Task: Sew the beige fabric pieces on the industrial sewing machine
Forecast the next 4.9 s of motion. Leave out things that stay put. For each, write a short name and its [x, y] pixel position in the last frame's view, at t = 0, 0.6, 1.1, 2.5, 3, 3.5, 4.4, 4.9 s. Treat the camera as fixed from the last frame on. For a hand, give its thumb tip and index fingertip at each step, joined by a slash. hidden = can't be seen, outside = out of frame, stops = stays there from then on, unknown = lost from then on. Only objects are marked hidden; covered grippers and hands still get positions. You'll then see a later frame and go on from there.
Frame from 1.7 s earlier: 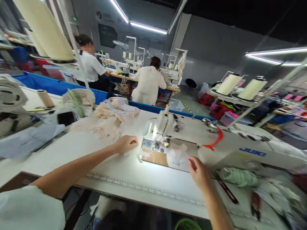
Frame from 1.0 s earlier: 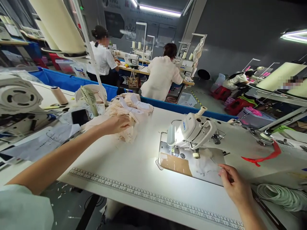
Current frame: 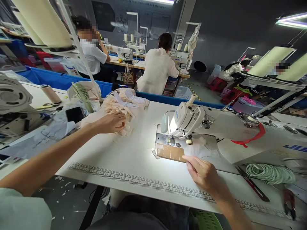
small white sheer fabric piece: [191, 156] [162, 152] [167, 152] [172, 152] [175, 145] [176, 143] [176, 143] [161, 148]
beige sheer fabric panel: [106, 127] [138, 155] [142, 154] [144, 150] [145, 147] [146, 146] [145, 141] [139, 156]
left hand: [124, 126]/[122, 126] [164, 144]/[159, 147] [164, 146]/[161, 148] [164, 157]/[166, 152] [166, 150]/[166, 147] [167, 150]/[166, 149] [161, 140]/[161, 141] [158, 145]/[153, 150]
right hand: [189, 162]/[180, 157] [166, 158]/[167, 155] [174, 154]/[171, 152] [170, 155]/[169, 155] [180, 149]/[175, 146] [179, 144]/[177, 146] [182, 142]/[183, 150] [159, 150]/[164, 150]

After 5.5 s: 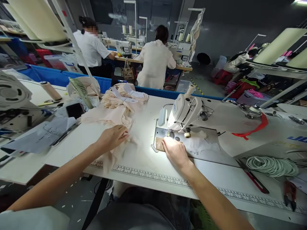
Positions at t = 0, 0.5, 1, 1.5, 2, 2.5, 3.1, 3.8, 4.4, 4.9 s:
small white sheer fabric piece: [161, 144] [160, 148] [154, 150] [160, 147] [160, 147] [160, 146] [167, 147] [165, 147] [169, 146] [174, 139]
beige sheer fabric panel: [114, 153] [126, 138] stops
beige sheer fabric panel: hidden [102, 117] [103, 117] [109, 123] [108, 132] [137, 143] [149, 149] [149, 148] [145, 141] [145, 138]
left hand: [126, 135]/[125, 135] [120, 124]/[124, 123] [123, 125]/[126, 125] [121, 119]/[122, 119] [114, 110]/[114, 109] [151, 133]/[150, 137] [165, 140]/[162, 141] [164, 139]/[162, 141] [164, 151]/[167, 148] [165, 144]/[166, 143]
right hand: [166, 142]/[165, 147] [164, 147]/[164, 151] [163, 147]/[163, 153] [172, 146]/[168, 145] [172, 150]/[167, 147] [165, 149]/[163, 143] [172, 149]/[170, 147] [170, 149]/[168, 143] [170, 148]/[168, 146] [179, 142]/[175, 140]

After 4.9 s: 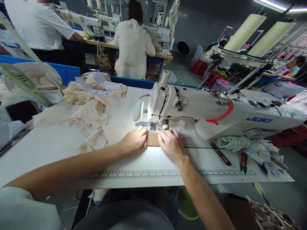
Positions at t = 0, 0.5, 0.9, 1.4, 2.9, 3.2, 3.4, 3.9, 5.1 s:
beige sheer fabric panel: [94, 141] [94, 141] [94, 141] [99, 148] hidden hidden hidden hidden hidden
beige sheer fabric panel: [122, 135] [123, 135] [123, 134] [129, 134] hidden hidden hidden hidden hidden
small white sheer fabric piece: hidden hidden hidden hidden [178, 135] [178, 135] [180, 135] [189, 140] [154, 143]
beige sheer fabric panel: hidden hidden hidden hidden hidden hidden hidden [70, 119] [78, 132]
left hand: [145, 139]/[147, 136] [146, 139]/[145, 138] [146, 137]/[146, 137] [137, 122]/[137, 120] unknown
right hand: [159, 134]/[156, 132] [159, 126]/[159, 132] [159, 125]/[159, 132] [157, 132]/[156, 136] [175, 171]/[169, 171] [186, 133]/[184, 134] [186, 133]/[185, 135] [185, 137]/[185, 138] [160, 142]/[155, 137]

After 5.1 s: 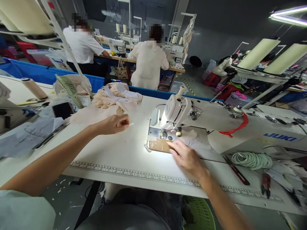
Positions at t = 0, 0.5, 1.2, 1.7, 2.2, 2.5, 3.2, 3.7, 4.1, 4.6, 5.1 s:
small white sheer fabric piece: [169, 146] [157, 147] [160, 145] [165, 144] [164, 143] [168, 137] [169, 134] [169, 134] [159, 139] [153, 142] [152, 146]
beige sheer fabric panel: [108, 129] [134, 144] [137, 144] [137, 144] [138, 145] [139, 141] [140, 139] [141, 138] [133, 138] [121, 150] [113, 139]
left hand: [129, 126]/[126, 126] [158, 140]/[155, 142] [158, 140]/[154, 142] unknown
right hand: [173, 148]/[167, 143] [160, 152]/[160, 148] [166, 148]/[163, 147] [161, 148]/[161, 149] [163, 147]/[161, 143] [170, 142]/[167, 139] [172, 131]/[172, 139] [173, 133]/[173, 140] [166, 141]/[163, 144] [154, 142]/[152, 141] [163, 143]/[162, 143]

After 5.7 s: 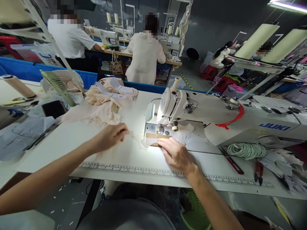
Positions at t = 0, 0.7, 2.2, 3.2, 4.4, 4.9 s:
small white sheer fabric piece: [149, 142] [152, 142] [162, 134] [164, 131] [127, 176] hidden
beige sheer fabric panel: [106, 151] [106, 151] [106, 151] [106, 151] [97, 166] hidden
beige sheer fabric panel: [113, 142] [136, 144] [131, 135] [134, 134] [103, 167] hidden
left hand: [124, 129]/[122, 132] [153, 134]/[151, 136] [152, 141]/[156, 138] [154, 139]/[157, 137] [112, 156]/[106, 156] unknown
right hand: [164, 148]/[156, 145] [158, 146]/[154, 140] [168, 138]/[162, 133] [169, 127]/[168, 133] [130, 192]/[128, 189] [148, 180]/[148, 185]

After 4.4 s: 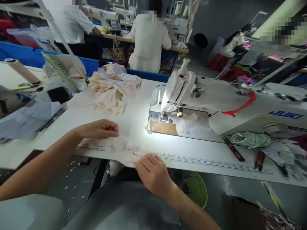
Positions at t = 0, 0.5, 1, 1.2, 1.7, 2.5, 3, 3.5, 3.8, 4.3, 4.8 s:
small white sheer fabric piece: [188, 126] [188, 126] [188, 126] [188, 126] [197, 129] [155, 128] stops
beige sheer fabric panel: hidden hidden hidden hidden hidden [91, 101] [89, 102] [93, 103] [130, 123] [133, 128] [134, 128]
right hand: [135, 171]/[133, 169] [151, 164]/[151, 169] [198, 141]/[193, 141] [201, 126]/[199, 125] [202, 134]/[202, 135] [160, 130]/[158, 128] [159, 130]/[157, 127] [158, 130]/[157, 128] [159, 130]/[157, 126] [161, 129]/[159, 126] [162, 129]/[159, 124]

